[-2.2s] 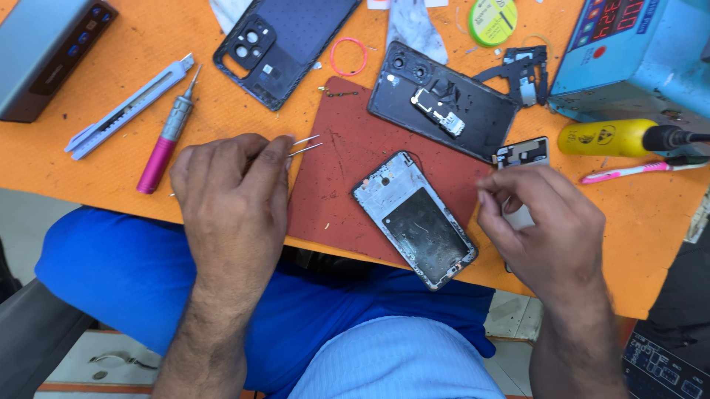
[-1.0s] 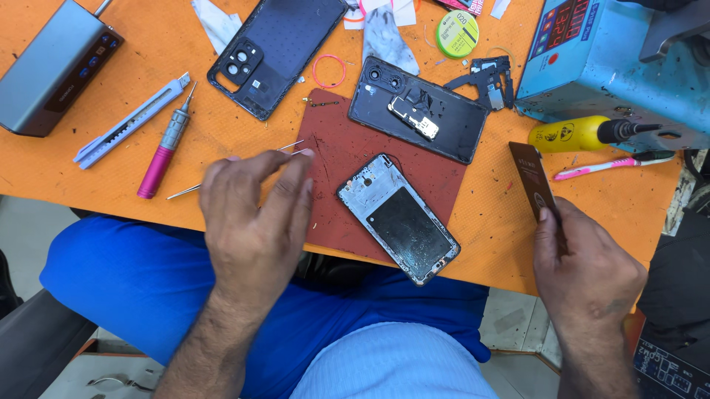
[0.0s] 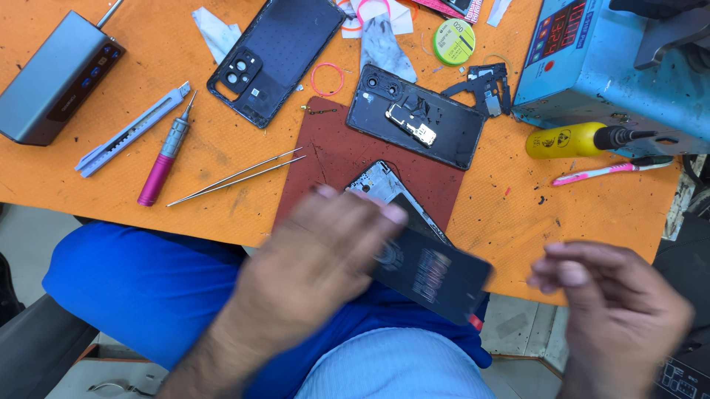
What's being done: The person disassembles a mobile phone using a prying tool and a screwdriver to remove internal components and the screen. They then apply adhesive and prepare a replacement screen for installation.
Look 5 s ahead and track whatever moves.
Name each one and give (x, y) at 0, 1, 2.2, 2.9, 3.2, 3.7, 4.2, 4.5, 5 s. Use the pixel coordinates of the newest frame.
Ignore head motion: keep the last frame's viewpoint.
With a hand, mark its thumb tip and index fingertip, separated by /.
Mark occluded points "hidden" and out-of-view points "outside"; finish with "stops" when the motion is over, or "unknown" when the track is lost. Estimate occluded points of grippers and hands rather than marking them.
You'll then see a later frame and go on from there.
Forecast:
replacement phone screen: (422, 269) (207, 246) (211, 241) (339, 214) (461, 244) (532, 235) (500, 222) (530, 230) (530, 230)
silver and black phone frame: (397, 211) (402, 219) (401, 219) (389, 212) (389, 212) (389, 212) (389, 212) (389, 212) (381, 215)
gray rotary tool with metal rod: (58, 78) (58, 78) (58, 78) (58, 78) (58, 78) (43, 53) (163, 219) (217, 293) (344, 307)
left hand: (364, 277)/(392, 217) (305, 274)/(239, 167) (304, 271)/(238, 163) (357, 250)/(347, 191) (466, 274)/(462, 245) (85, 54)/outside (70, 198)/(22, 154) (239, 306)/(212, 245) (359, 316)/(344, 265)
right hand: (564, 259)/(567, 246) (423, 279)/(432, 241) (423, 272)/(433, 220) (441, 307)/(499, 230) (440, 291)/(497, 223) (514, 266)/(561, 219) (486, 270)/(527, 208) (408, 289)/(447, 237) (402, 280)/(427, 240)

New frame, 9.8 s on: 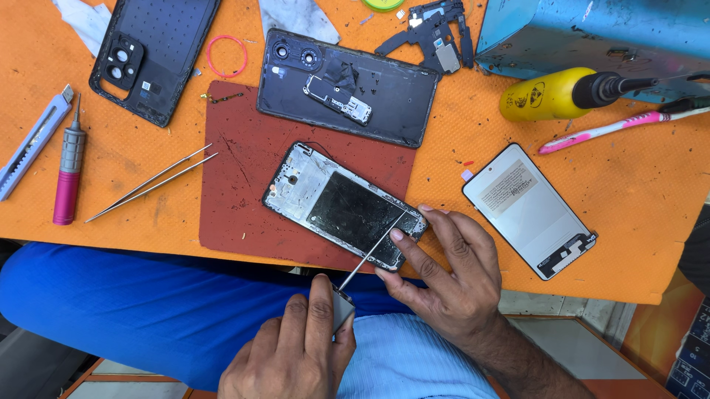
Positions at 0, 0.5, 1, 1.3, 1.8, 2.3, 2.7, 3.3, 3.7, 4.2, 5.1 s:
gray rotary tool with metal rod: (332, 316) (328, 312) (333, 314) (334, 316) (335, 315) (318, 309) (319, 308) (320, 306) stops
left hand: (344, 323)/(323, 272) (338, 321)/(320, 265) (341, 318)/(322, 269) (342, 322)/(323, 272) (345, 318)/(323, 272) (332, 318)/(311, 262) stops

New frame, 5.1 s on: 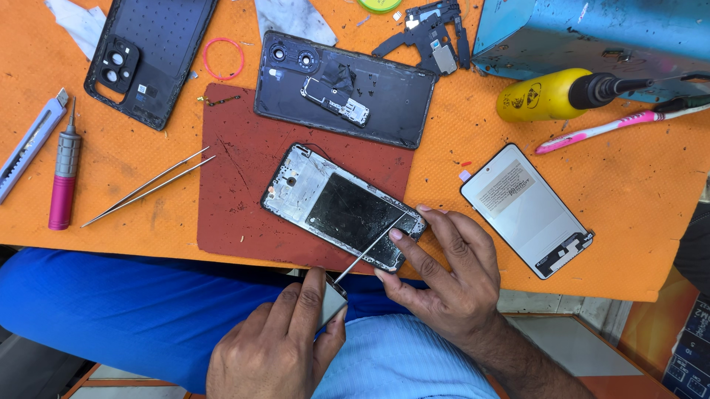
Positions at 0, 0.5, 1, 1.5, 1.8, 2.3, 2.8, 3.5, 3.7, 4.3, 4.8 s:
gray rotary tool with metal rod: (325, 307) (322, 307) (318, 306) (316, 304) (315, 304) (315, 303) (315, 303) (307, 300) (306, 300) (307, 300) (312, 303)
left hand: (340, 316)/(314, 262) (339, 314)/(312, 263) (337, 314)/(309, 263) (335, 313)/(306, 260) (333, 312)/(304, 262) (334, 311)/(303, 261) (335, 311)/(303, 259) (326, 307)/(294, 257) (326, 307)/(293, 257) (325, 304)/(292, 257) (330, 309)/(297, 259)
right hand: (379, 271)/(396, 233) (382, 269)/(395, 230) (378, 270)/(390, 222) (377, 265)/(385, 218) (376, 265)/(384, 217) stops

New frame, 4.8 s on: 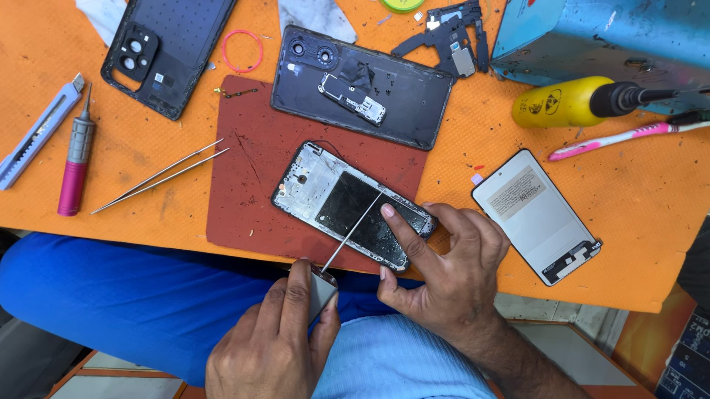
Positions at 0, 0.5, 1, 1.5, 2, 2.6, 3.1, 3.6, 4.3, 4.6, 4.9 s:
gray rotary tool with metal rod: (314, 299) (322, 304) (324, 306) (318, 305) (318, 300) (316, 299) (278, 284) (268, 254) (271, 253) stops
left hand: (332, 306)/(301, 255) (341, 309)/(305, 259) (343, 312)/(305, 263) (335, 307)/(301, 255) (338, 306)/(303, 259) (336, 302)/(301, 258) (298, 287)/(263, 242) (288, 279)/(277, 217) stops

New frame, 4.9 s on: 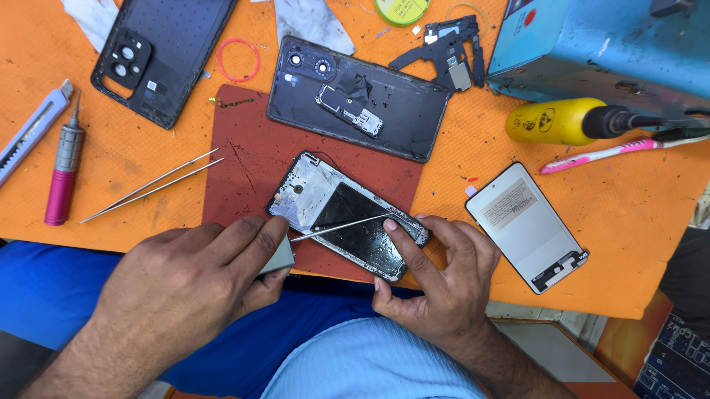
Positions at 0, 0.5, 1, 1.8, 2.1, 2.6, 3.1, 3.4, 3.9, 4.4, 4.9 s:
gray rotary tool with metal rod: (266, 258) (271, 257) (275, 255) (279, 255) (279, 254) (284, 253) (283, 252) (283, 252) (283, 254) (291, 274) (303, 290)
left hand: (279, 289)/(272, 224) (283, 287)/(284, 222) (287, 283)/(287, 220) (291, 279)/(287, 218) (291, 276)/(286, 219) (294, 275)/(286, 219) (293, 276)/(288, 220) (295, 276)/(286, 223) (292, 278)/(285, 223) (301, 289)/(291, 239) (320, 301)/(297, 256)

